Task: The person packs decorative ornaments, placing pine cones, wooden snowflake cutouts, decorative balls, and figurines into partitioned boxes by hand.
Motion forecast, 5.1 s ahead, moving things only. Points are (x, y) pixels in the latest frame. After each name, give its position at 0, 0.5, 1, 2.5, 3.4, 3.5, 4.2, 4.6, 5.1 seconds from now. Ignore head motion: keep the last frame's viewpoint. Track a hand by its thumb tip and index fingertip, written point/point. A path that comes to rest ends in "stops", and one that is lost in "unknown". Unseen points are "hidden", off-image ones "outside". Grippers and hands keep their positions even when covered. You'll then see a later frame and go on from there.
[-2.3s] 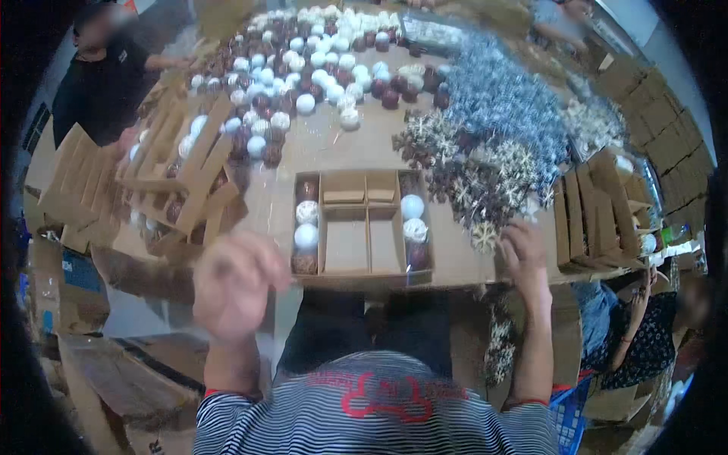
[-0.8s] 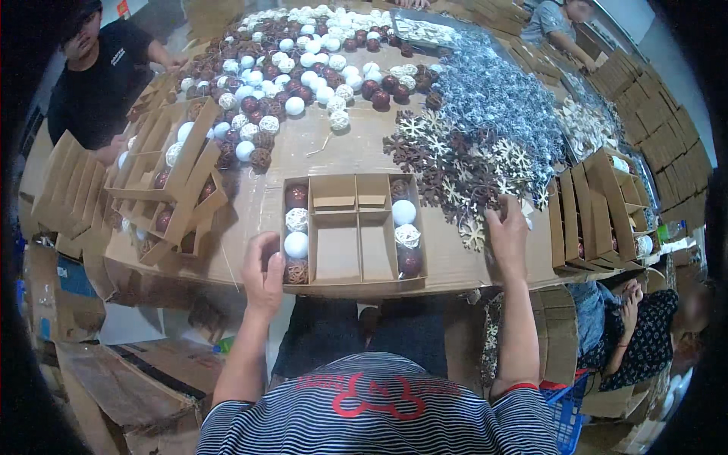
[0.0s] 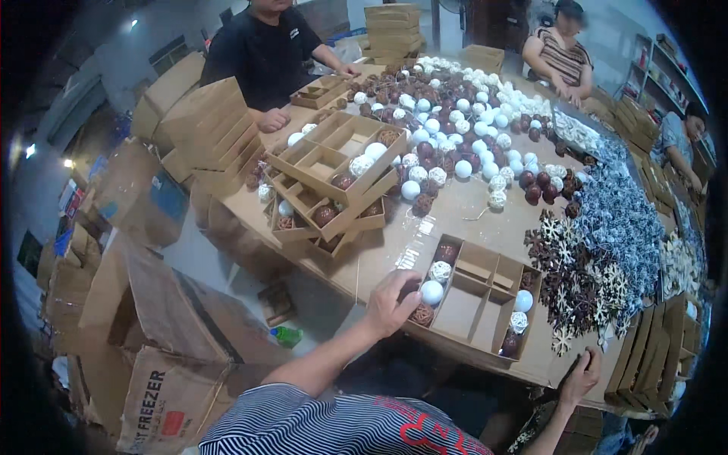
left hand: (420, 294)/(417, 278) (418, 285)/(416, 270) (440, 258)/(438, 246) (359, 235)/(364, 232) (358, 241)/(364, 233) (359, 241)/(364, 233) (373, 267)/(377, 258) (391, 261)/(395, 253) (379, 271)/(383, 260)
right hand: (588, 353)/(589, 350) (584, 348)/(584, 345) (581, 326)/(581, 324) (535, 319)/(534, 317) (542, 317)/(543, 312) (544, 317)/(545, 313) (551, 339)/(550, 335) (565, 329)/(565, 328) (559, 344)/(559, 341)

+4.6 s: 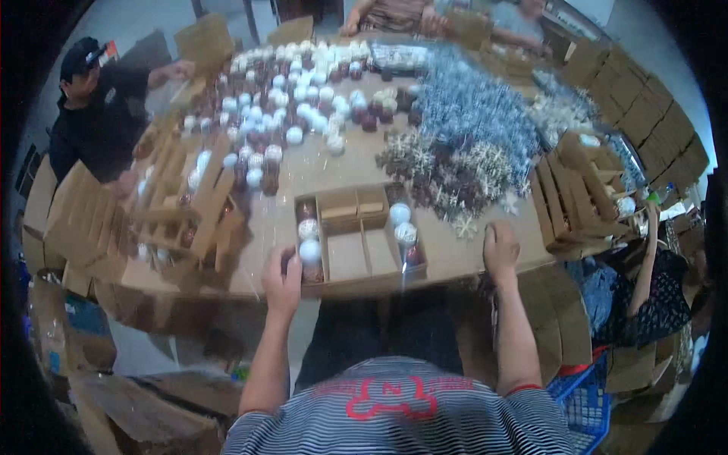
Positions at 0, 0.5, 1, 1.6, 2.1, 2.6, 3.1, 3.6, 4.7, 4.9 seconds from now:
left hand: (293, 260)/(292, 250) (287, 276)/(285, 263) (269, 295)/(268, 284) (280, 303)/(276, 286) (269, 306)/(266, 291) (269, 297)/(267, 282) (266, 281)/(266, 268) (255, 264)/(257, 252) (245, 270)/(248, 259) (246, 270)/(247, 257)
right hand: (491, 227)/(491, 226) (494, 242)/(492, 239) (527, 152)/(525, 153) (524, 138)/(527, 125) (482, 142)/(479, 137) (431, 225)/(435, 192) (467, 174)/(457, 167) (476, 129)/(463, 120) (400, 221)/(389, 201) (393, 212)/(389, 197)

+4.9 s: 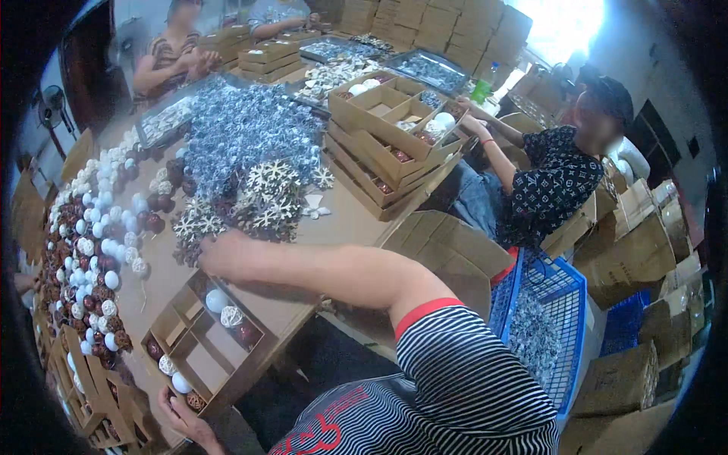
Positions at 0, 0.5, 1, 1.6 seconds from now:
bunch of brown and cream wooden snowflakes: (237, 224) (234, 230) (220, 246) (225, 242)
right hand: (227, 270)/(215, 260) (225, 271)/(215, 263) (191, 231)/(195, 216) (209, 195)/(214, 192)

